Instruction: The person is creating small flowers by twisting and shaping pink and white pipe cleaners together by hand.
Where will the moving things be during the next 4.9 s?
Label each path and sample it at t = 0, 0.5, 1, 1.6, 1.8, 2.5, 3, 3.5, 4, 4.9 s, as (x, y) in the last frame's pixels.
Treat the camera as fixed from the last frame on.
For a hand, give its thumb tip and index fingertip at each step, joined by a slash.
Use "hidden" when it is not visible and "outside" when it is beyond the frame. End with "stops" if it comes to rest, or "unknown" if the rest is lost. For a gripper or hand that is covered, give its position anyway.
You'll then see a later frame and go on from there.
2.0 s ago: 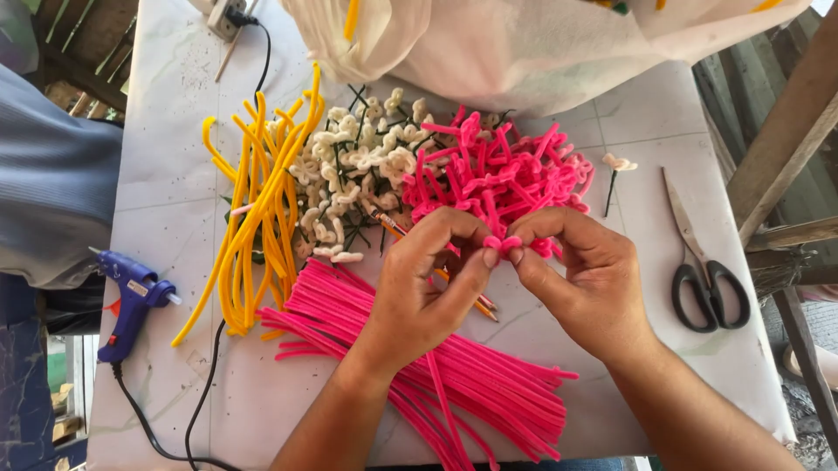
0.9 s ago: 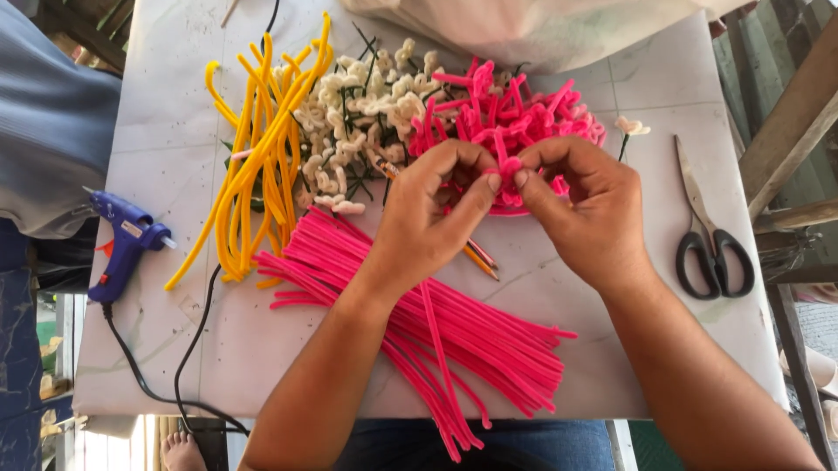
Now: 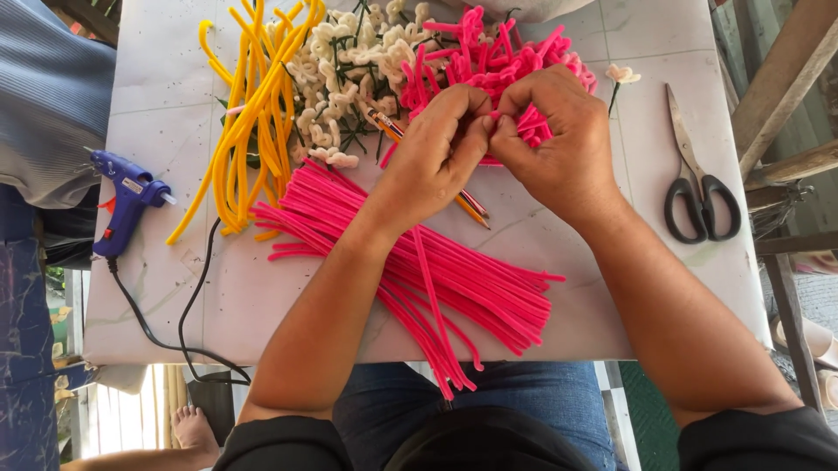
pink pipe cleaner flower: (495, 116) (496, 112) (502, 128) (497, 103) (503, 113) (501, 109) (506, 128) (485, 93) (500, 120) hidden
left hand: (491, 121)/(487, 130) (497, 115)/(495, 115) (500, 132)/(505, 128) (488, 98)/(493, 118) (493, 105)/(495, 117) (496, 111)/(502, 95) (518, 130)/(529, 104) (431, 74)/(502, 66) (487, 108)/(518, 102) (394, 49)/(390, 24)
right hand: (502, 119)/(504, 123) (502, 117)/(504, 107) (512, 128)/(510, 130) (495, 115)/(503, 107) (496, 127)/(505, 117) (507, 106)/(497, 102) (512, 108)/(494, 107) (550, 63)/(547, 32) (519, 135)/(480, 109) (498, 101)/(492, 104)

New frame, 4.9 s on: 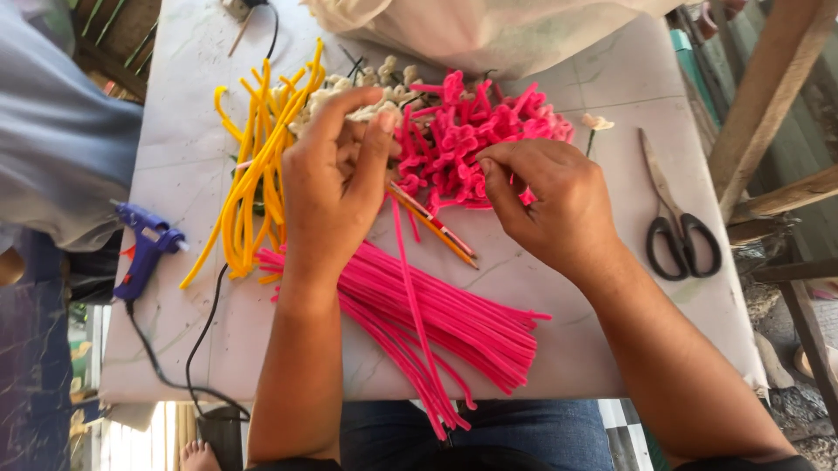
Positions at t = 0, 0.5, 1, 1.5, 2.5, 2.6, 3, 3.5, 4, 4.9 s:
pink pipe cleaner: (414, 307) (405, 300) (392, 174) (455, 154) (503, 128) (494, 143) (482, 160) (492, 173) (571, 164) (564, 187)
pair of pencils, orange and striped: (426, 218) (426, 218) (426, 218) (426, 218) (478, 148) (478, 157) (467, 171) (489, 183) (493, 186) (549, 246)
left hand: (389, 124)/(386, 101) (381, 168)/(383, 176) (418, 225)/(342, 123) (428, 193)/(422, 175) (473, 163)/(469, 154) (475, 168)/(471, 167) (476, 172)/(479, 165) (466, 177)/(465, 188) (448, 175)/(408, 203) (508, 237)/(514, 238)
right hand: (490, 161)/(485, 163) (417, 275)/(396, 281) (468, 155)/(466, 150) (478, 158)/(473, 147) (530, 129)/(518, 114) (526, 140)/(507, 128) (513, 167)/(496, 151) (511, 179)/(493, 164) (657, 150)/(635, 147) (622, 102)/(607, 115)

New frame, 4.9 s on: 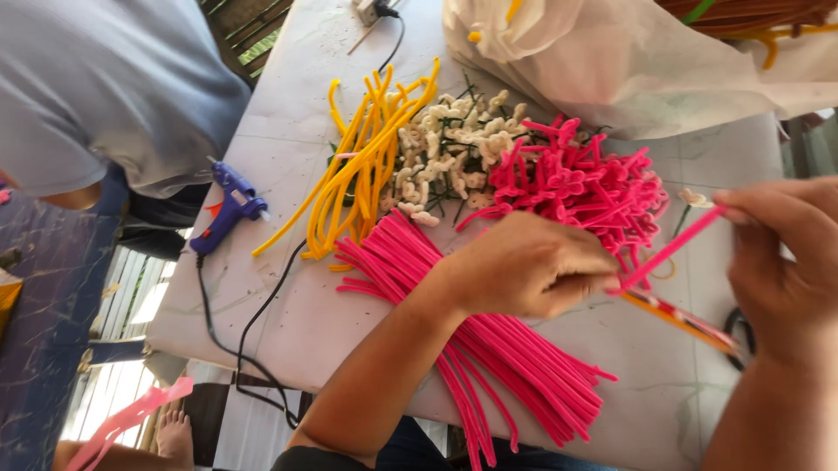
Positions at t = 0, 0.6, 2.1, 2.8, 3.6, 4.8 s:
pink pipe cleaner: (665, 253) (649, 261) (614, 203) (630, 200) (631, 224) (598, 237)
pair of pencils, orange and striped: (648, 304) (654, 290) (652, 201) (669, 185) (637, 193) (606, 213)
left hand: (612, 285)/(610, 288) (618, 280)/(608, 275) (607, 199)/(620, 199) (617, 209)/(630, 194) (631, 223)/(624, 223) (605, 182)/(652, 180)
right hand: (741, 190)/(722, 198) (709, 216)/(680, 235) (622, 221)/(597, 231) (641, 199)/(651, 252) (645, 220)/(640, 240) (615, 227)/(626, 252)

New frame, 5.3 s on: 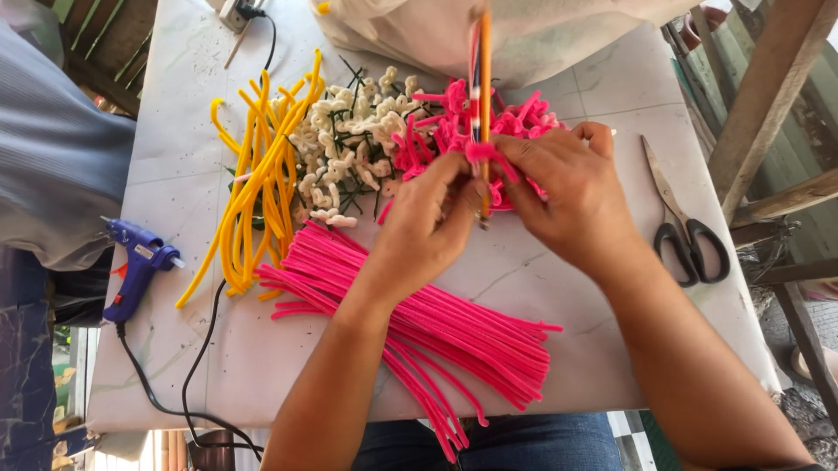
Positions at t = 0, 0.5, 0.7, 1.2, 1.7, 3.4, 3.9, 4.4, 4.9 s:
pink pipe cleaner: (482, 153) (474, 203) (465, 223) (511, 170) (470, 162) hidden (488, 64) (478, 82) (476, 74)
pair of pencils, orange and striped: (481, 118) (476, 188) (464, 207) (400, 236) (434, 244) stops
left hand: (484, 183)/(483, 193) (465, 191)/(465, 182) (451, 215)/(451, 205) (365, 234)/(349, 241) (461, 157)/(454, 165) (467, 101)/(449, 108) (476, 64)/(473, 66) (468, 90)/(451, 94) (457, 88)/(455, 88)
right hand: (502, 171)/(493, 144) (479, 193)/(475, 161) (469, 215)/(490, 226) (512, 150)/(504, 149) (493, 149)/(483, 159) unknown

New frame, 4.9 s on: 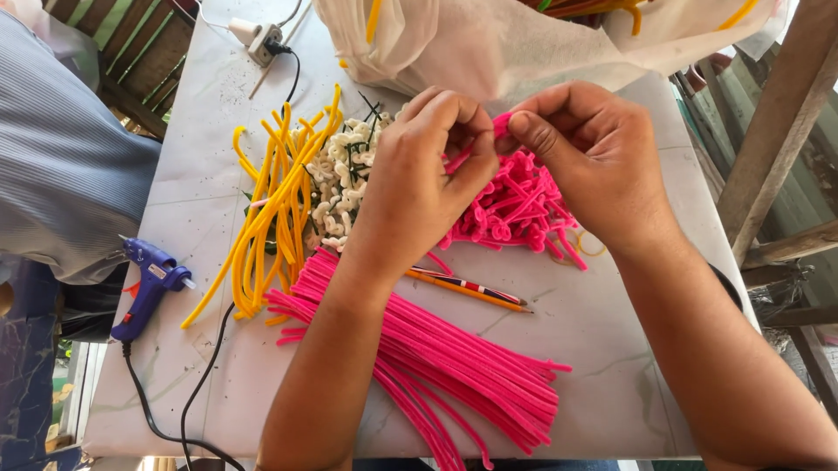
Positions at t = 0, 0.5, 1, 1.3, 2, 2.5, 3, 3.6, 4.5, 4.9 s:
pink pipe cleaner: (499, 127) (500, 126) (514, 158) (518, 177) (522, 165) (513, 191) (544, 159) (548, 134) (538, 159) (528, 156)
left hand: (481, 140)/(480, 141) (491, 137)/(476, 141) (498, 146)/(515, 132) (510, 173)/(504, 183) (502, 149)/(496, 166) (491, 187)/(458, 209) (525, 177)/(509, 204) (537, 163)/(545, 124) (515, 142)/(506, 156) (510, 155)/(497, 169)
right hand: (514, 122)/(513, 121) (512, 138)/(515, 127) (527, 144)/(528, 139) (528, 158)/(527, 157) (520, 176)/(523, 143) (520, 188)/(534, 189) (542, 149)/(559, 156) (554, 130)/(567, 152) (546, 146)/(566, 166) (552, 146)/(546, 141)

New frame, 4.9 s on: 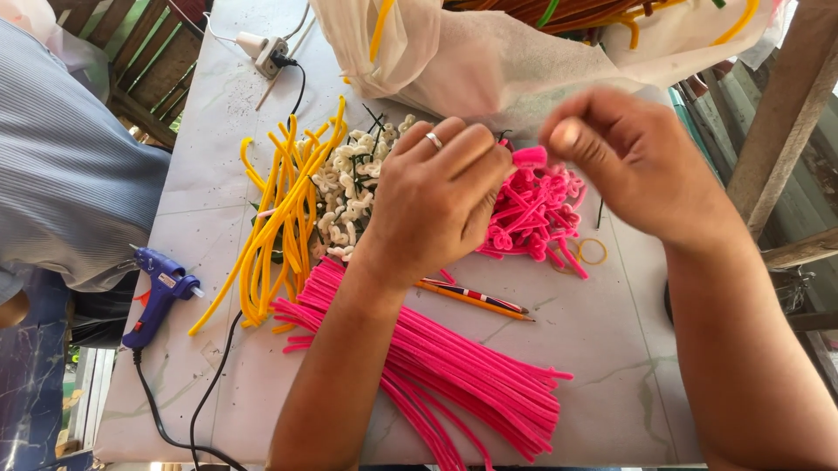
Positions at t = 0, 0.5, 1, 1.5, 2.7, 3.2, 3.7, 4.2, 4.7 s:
pink pipe cleaner: (529, 158) (523, 201) (537, 107) (511, 150) (534, 130) (538, 118) (539, 120) (501, 144) (489, 202)
left hand: (511, 157)/(498, 172) (516, 207)/(502, 231) (537, 131)/(543, 107) (520, 168)/(512, 145) (541, 152)/(502, 159) (520, 133)/(518, 124) (525, 137)/(516, 131) (502, 158)/(513, 135) (497, 212)/(492, 212)
right hand: (553, 149)/(548, 144) (534, 186)/(529, 196) (529, 97)/(538, 92) (520, 156)/(535, 149) (536, 141)/(561, 150) (524, 139)/(537, 112) (542, 131)/(542, 131) (523, 156)/(497, 179) (496, 211)/(517, 236)

